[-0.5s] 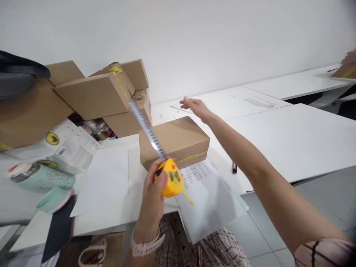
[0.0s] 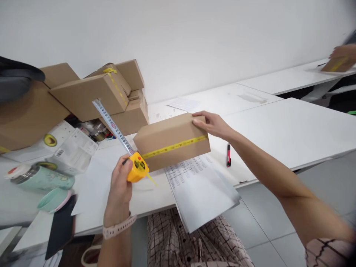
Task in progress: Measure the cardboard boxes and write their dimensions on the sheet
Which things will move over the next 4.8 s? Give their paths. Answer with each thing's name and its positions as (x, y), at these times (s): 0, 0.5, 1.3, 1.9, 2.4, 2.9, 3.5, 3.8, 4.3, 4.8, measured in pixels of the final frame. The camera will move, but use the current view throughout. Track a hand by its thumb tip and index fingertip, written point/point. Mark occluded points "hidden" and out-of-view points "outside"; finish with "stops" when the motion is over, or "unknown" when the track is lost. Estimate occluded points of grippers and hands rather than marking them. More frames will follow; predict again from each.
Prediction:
cardboard box with yellow tape stripe: (172, 141) (169, 129) (168, 130) (168, 138) (167, 134) stops
yellow tape measure: (137, 168) (171, 168) (187, 173) (188, 190) (189, 192) (193, 211) (149, 175) (147, 177) stops
red and black pen: (229, 155) (229, 155) (229, 155) (229, 155) (229, 155) (229, 155) (229, 154) (233, 151) (198, 168) (201, 168)
left hand: (134, 158)/(135, 155) (173, 159)/(171, 155) (194, 168)/(189, 164) (194, 191)/(187, 179) (198, 200)/(191, 183) (207, 228)/(182, 185) (157, 178)/(148, 163) (178, 192)/(178, 182) (207, 215)/(200, 189) (217, 220)/(201, 189)
right hand: (192, 122)/(191, 119) (179, 106)/(173, 104) (177, 108)/(166, 109) (171, 118)/(173, 114) (192, 121)/(179, 121) (195, 186)/(188, 183) (228, 152)/(226, 147) (226, 153)/(223, 148) (186, 170)/(191, 176) (189, 173)/(198, 176)

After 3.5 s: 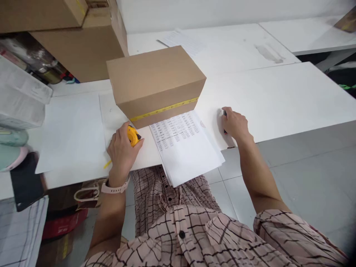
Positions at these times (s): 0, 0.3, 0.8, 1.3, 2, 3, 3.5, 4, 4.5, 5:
red and black pen: (225, 119) (242, 114) (194, 132) stops
left hand: (142, 139)/(129, 122) (166, 155)/(167, 145) (191, 172)/(188, 151) (200, 176)/(189, 152) (199, 174)/(189, 152) stops
right hand: (223, 116)/(222, 111) (228, 117)/(225, 111) (177, 133)/(181, 140) (180, 136)/(189, 140) stops

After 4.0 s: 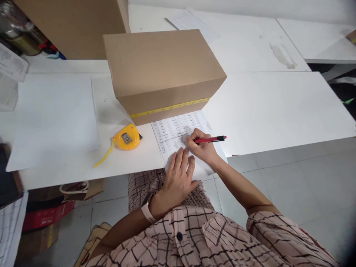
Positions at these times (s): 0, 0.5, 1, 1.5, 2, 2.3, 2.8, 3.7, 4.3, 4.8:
yellow tape measure: (127, 138) (127, 138) (127, 138) (127, 138) (130, 137) (129, 139) (198, 196) (65, 69) (66, 68) (108, 128)
red and black pen: (209, 139) (209, 139) (208, 139) (243, 127) (239, 132) stops
left hand: (199, 179)/(192, 157) (198, 178)/(192, 157) (198, 178)/(192, 157) (196, 180)/(192, 160) (140, 142)/(126, 125) (140, 145)/(124, 130) (205, 210)/(195, 171) (54, 43)/(70, 57) (57, 43)/(77, 62) (111, 133)/(120, 113)
right hand: (187, 138)/(196, 144) (188, 138)/(196, 143) (187, 139)/(196, 144) (236, 119)/(233, 116) (246, 118)/(242, 108) (251, 122)/(247, 114) (235, 193)/(215, 187) (201, 48)/(206, 57) (200, 49)/(203, 65) (212, 13)/(207, 33)

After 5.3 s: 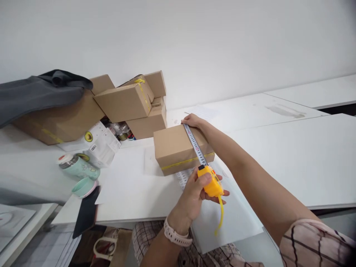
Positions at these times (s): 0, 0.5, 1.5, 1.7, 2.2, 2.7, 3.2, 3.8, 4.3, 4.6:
cardboard box with yellow tape stripe: (182, 148) (182, 148) (184, 134) (182, 132) (181, 133) (182, 133) (181, 133) (182, 134) (182, 148) (205, 134)
yellow tape measure: (210, 182) (210, 186) (161, 151) (194, 175) (204, 192) (206, 192) (207, 192) (204, 200) (202, 232) (212, 256)
left hand: (214, 173)/(212, 172) (213, 179)/(212, 174) (169, 151)/(162, 143) (200, 174)/(192, 162) (211, 191)/(204, 179) (214, 195)/(206, 180) (214, 197)/(205, 181) (212, 208)/(205, 186) (211, 254)/(203, 211) outside/(211, 228)
right hand: (185, 121)/(186, 125) (184, 114)/(186, 119) (198, 108)/(197, 113) (196, 107)/(195, 112) (190, 107)/(194, 114) (187, 110)/(195, 114) (187, 110)/(195, 114) (189, 108)/(195, 113) (197, 138)/(203, 137) (243, 131)/(219, 137)

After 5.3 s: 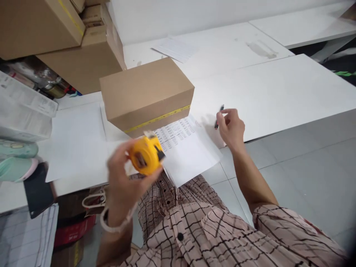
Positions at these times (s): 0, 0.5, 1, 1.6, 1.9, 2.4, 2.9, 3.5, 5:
yellow tape measure: (147, 154) (126, 89) (142, 77) (161, 66) stops
red and black pen: (219, 117) (223, 112) (208, 128) (227, 131) (203, 125) stops
left hand: (158, 164)/(133, 140) (139, 103)/(122, 78) (153, 90)/(139, 66) (173, 95)/(164, 71) (201, 161)/(195, 141) (205, 158)/(196, 140) (203, 157)/(196, 140) stops
right hand: (216, 116)/(217, 115) (222, 115)/(216, 114) (205, 136)/(203, 128) (224, 126)/(223, 128) (196, 120)/(194, 124) (188, 127)/(191, 128) stops

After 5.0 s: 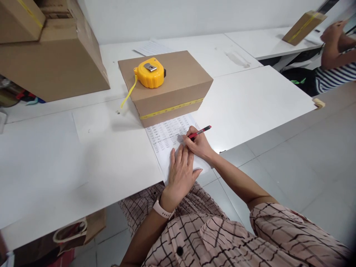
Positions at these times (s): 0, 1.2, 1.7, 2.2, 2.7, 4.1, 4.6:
yellow tape measure: (151, 73) (151, 73) (151, 73) (151, 73) (151, 73) (190, 69) (179, 69)
red and black pen: (198, 133) (199, 132) (199, 132) (218, 128) (221, 119) stops
left hand: (200, 167)/(191, 149) (200, 167)/(192, 149) (200, 167)/(192, 149) (200, 168)/(192, 152) (199, 169)/(193, 153) (201, 67)/(194, 64) (193, 58)/(178, 51)
right hand: (183, 137)/(189, 140) (185, 136)/(190, 139) (185, 136)/(190, 139) (204, 124)/(204, 125) (223, 119)/(215, 109) (240, 93)/(230, 90) (211, 31)/(218, 54)

